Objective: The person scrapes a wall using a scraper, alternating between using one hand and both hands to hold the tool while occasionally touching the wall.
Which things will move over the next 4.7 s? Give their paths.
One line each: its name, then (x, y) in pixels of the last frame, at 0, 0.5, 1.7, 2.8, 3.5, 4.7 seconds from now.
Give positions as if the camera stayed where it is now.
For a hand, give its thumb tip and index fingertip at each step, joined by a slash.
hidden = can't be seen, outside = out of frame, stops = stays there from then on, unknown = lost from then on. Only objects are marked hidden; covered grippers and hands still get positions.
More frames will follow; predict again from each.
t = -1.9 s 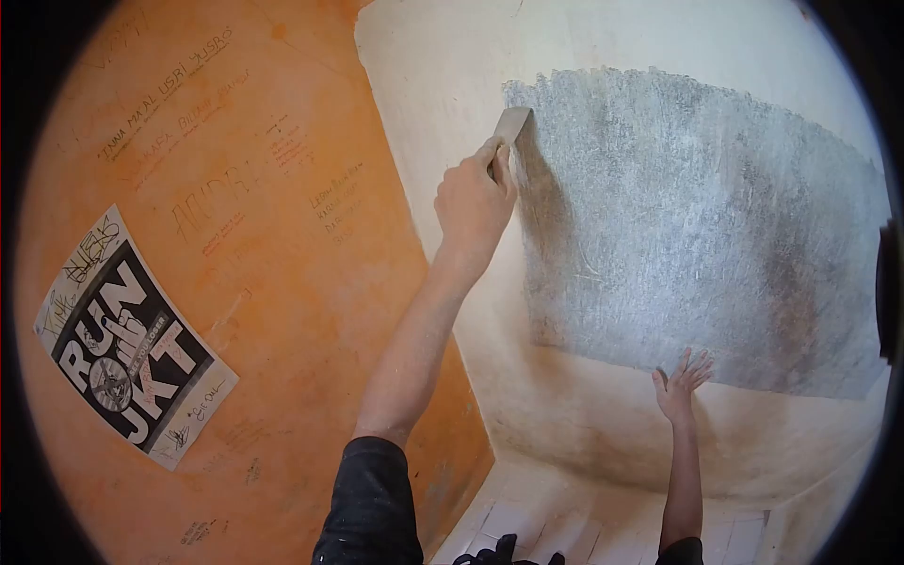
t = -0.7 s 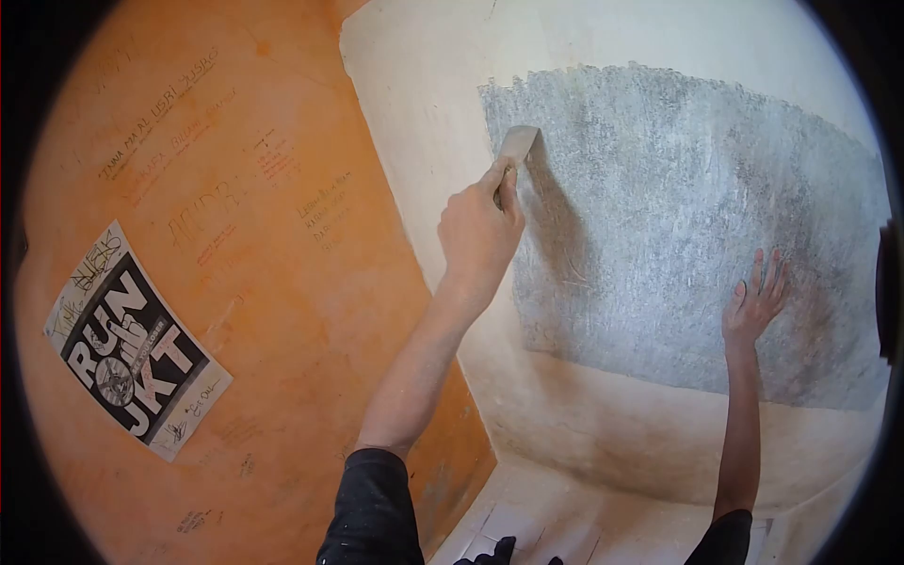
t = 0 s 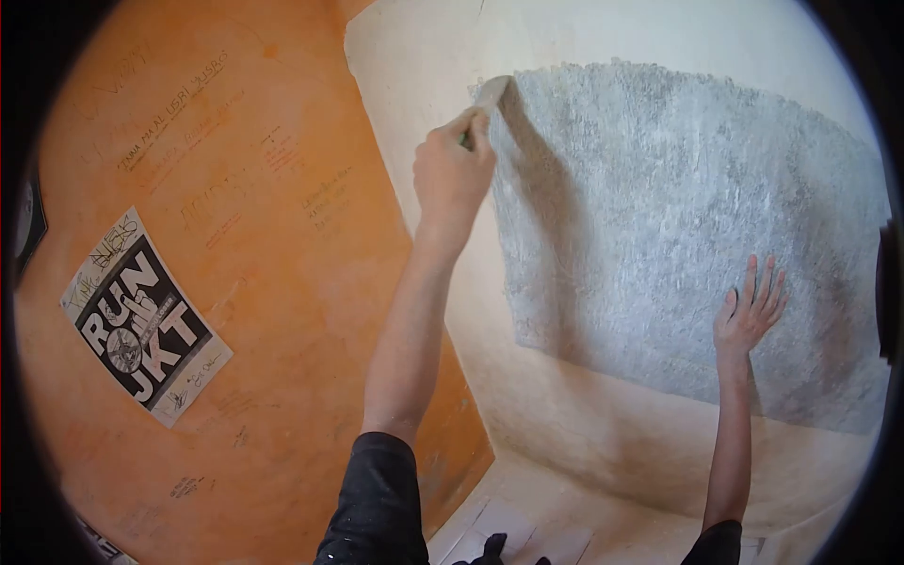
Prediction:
metal scraper with green handle: (483, 106) (483, 144) (513, 129) (497, 105) (482, 124) (524, 249)
left hand: (477, 121)/(478, 110) (475, 159)/(477, 153) (504, 136)/(503, 130) (499, 121)/(498, 115) (479, 139)/(475, 129) (468, 307)/(457, 286)

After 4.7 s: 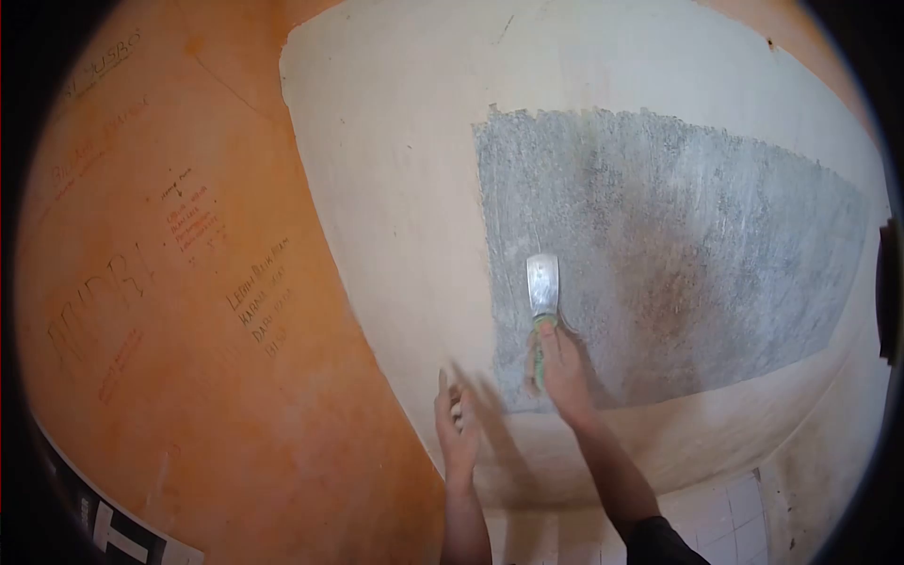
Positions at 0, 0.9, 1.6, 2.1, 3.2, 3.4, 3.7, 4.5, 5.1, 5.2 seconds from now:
metal scraper with green handle: (544, 316) (517, 208) (502, 199) (487, 195) (493, 199) (493, 182) (492, 153) (496, 257) stops
left hand: (471, 395)/(442, 374) (452, 415)/(434, 404) (402, 304)/(388, 273) (402, 306)/(389, 275) (400, 312)/(390, 279) unknown
right hand: (549, 324)/(533, 343) (515, 212)/(508, 242) (525, 197)/(501, 232) (505, 184)/(480, 219) (516, 188)/(487, 221) (514, 183)/(488, 219) (517, 154)/(495, 193) (518, 252)/(491, 289) stops

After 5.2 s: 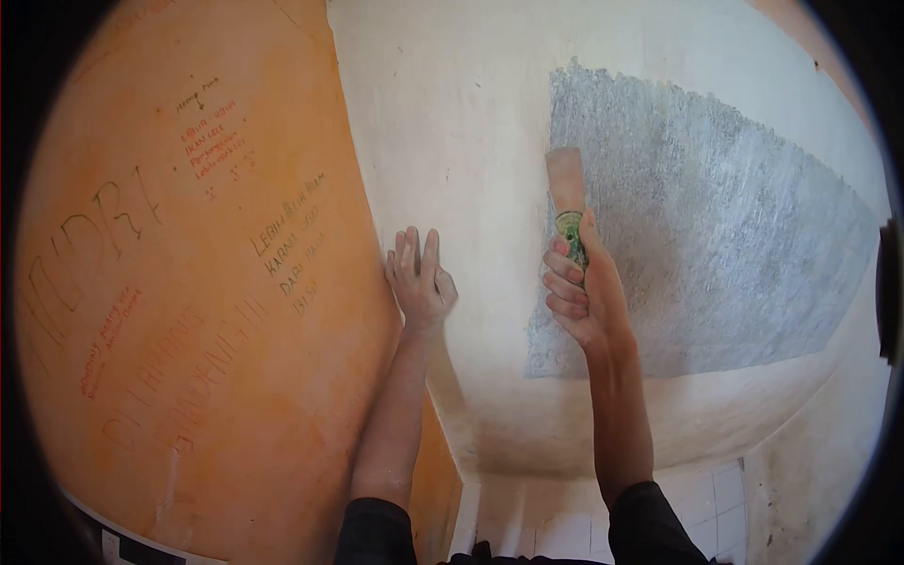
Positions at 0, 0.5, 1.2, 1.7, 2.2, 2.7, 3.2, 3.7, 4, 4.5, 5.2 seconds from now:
metal scraper with green handle: (569, 215) (559, 165) (568, 197) (575, 183) (572, 160) (573, 150) (574, 146) (574, 121) (580, 123) (582, 365) (556, 379)
right hand: (591, 212)/(564, 251) (583, 172)/(553, 211) (587, 192)/(557, 229) (593, 178)/(563, 215) (595, 164)/(564, 199) (595, 151)/(567, 184) (596, 147)/(568, 181) (597, 121)/(568, 155) (598, 118)/(571, 151) (592, 367)/(570, 384) (565, 380)/(546, 398)

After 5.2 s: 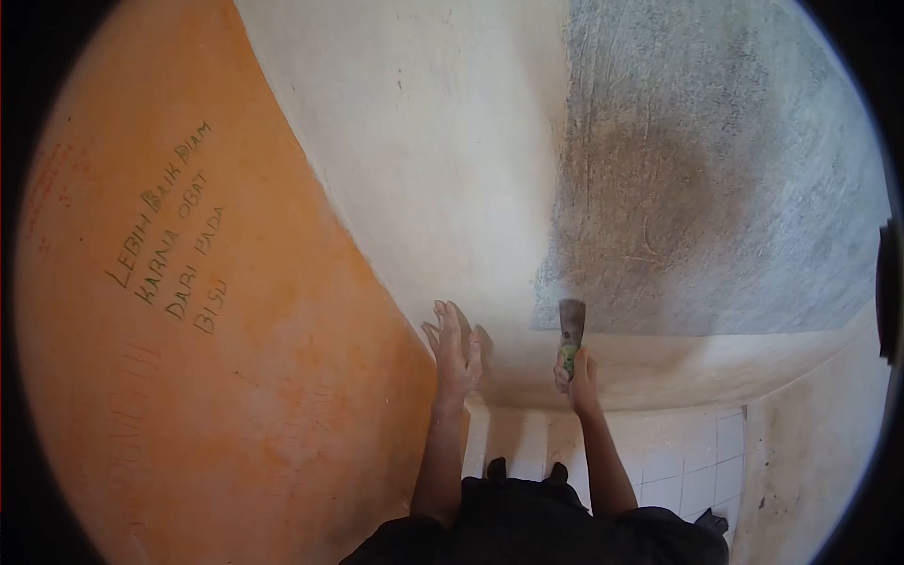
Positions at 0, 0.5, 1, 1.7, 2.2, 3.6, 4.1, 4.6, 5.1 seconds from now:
metal scraper with green handle: (569, 343) (560, 346) (552, 350) (548, 342) (544, 336) (551, 345) (511, 355) (553, 342) (549, 343)
right hand: (581, 347)/(558, 365) (576, 349)/(550, 372) (564, 347)/(544, 372) (563, 345)/(542, 370) (558, 339)/(536, 368) (690, 327)/(681, 327) (723, 316)/(715, 318) (724, 309)/(723, 309) (724, 309)/(722, 309)

